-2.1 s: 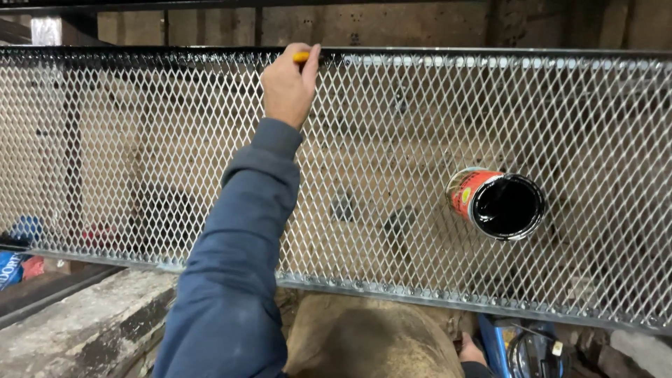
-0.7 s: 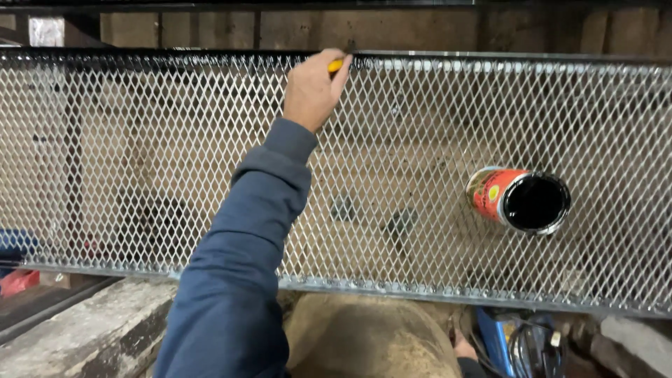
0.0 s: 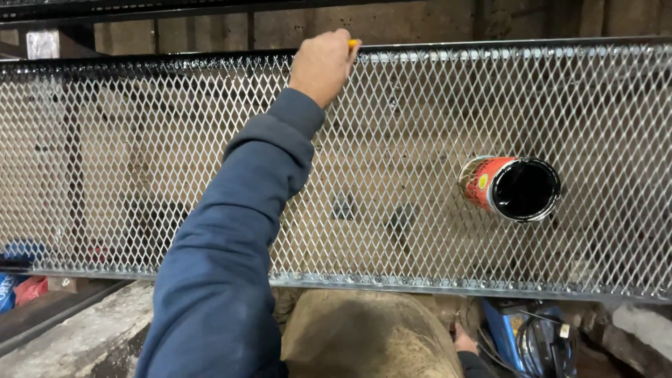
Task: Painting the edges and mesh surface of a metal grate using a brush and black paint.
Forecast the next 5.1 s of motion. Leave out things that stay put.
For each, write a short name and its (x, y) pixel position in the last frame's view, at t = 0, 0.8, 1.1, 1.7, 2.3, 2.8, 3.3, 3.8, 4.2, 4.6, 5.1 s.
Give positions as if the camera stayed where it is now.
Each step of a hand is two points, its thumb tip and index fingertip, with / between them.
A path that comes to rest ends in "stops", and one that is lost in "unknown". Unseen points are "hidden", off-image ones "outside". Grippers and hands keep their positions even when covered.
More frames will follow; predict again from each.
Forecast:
yellow-handled paintbrush: (353, 44) (286, 59) (307, 61) (307, 53) (310, 64) (314, 75) (344, 87) (312, 72) (395, 117) (502, 200) (473, 203)
left hand: (362, 49)/(345, 52) (301, 49)/(300, 53) (313, 58)/(314, 57) (314, 54)/(308, 53) (319, 63)/(316, 61) (320, 76)/(319, 71) (345, 95)/(343, 79) (308, 80)/(308, 67) (382, 125)/(381, 112) (499, 214)/(503, 195) (478, 219)/(463, 201)
right hand: (442, 334)/(454, 320) (451, 320)/(442, 320) (451, 317)/(447, 315) (454, 313)/(446, 319) (446, 322)/(444, 314) (450, 324)/(447, 316) (458, 318)/(454, 317) (469, 309)/(458, 314) (443, 320)/(452, 313) (430, 321)/(439, 312) (427, 312)/(425, 311)

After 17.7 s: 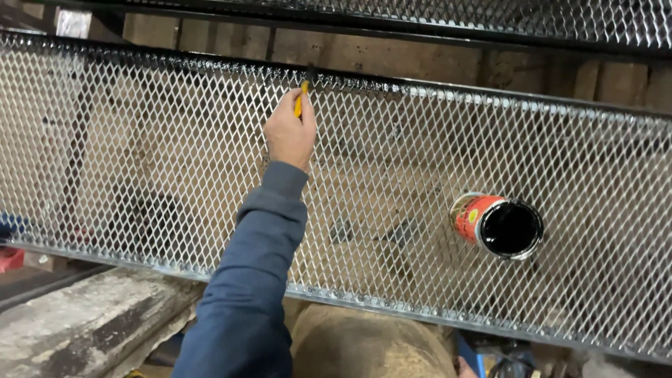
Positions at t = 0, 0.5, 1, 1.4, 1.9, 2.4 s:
yellow-handled paintbrush: (303, 91) (368, 85) (416, 107) (482, 188) (478, 208) (473, 211)
left hand: (308, 96)/(304, 87) (362, 81)/(362, 80) (412, 113)/(408, 104) (472, 189)/(474, 174) (481, 220)/(473, 200) (476, 222)/(471, 207)

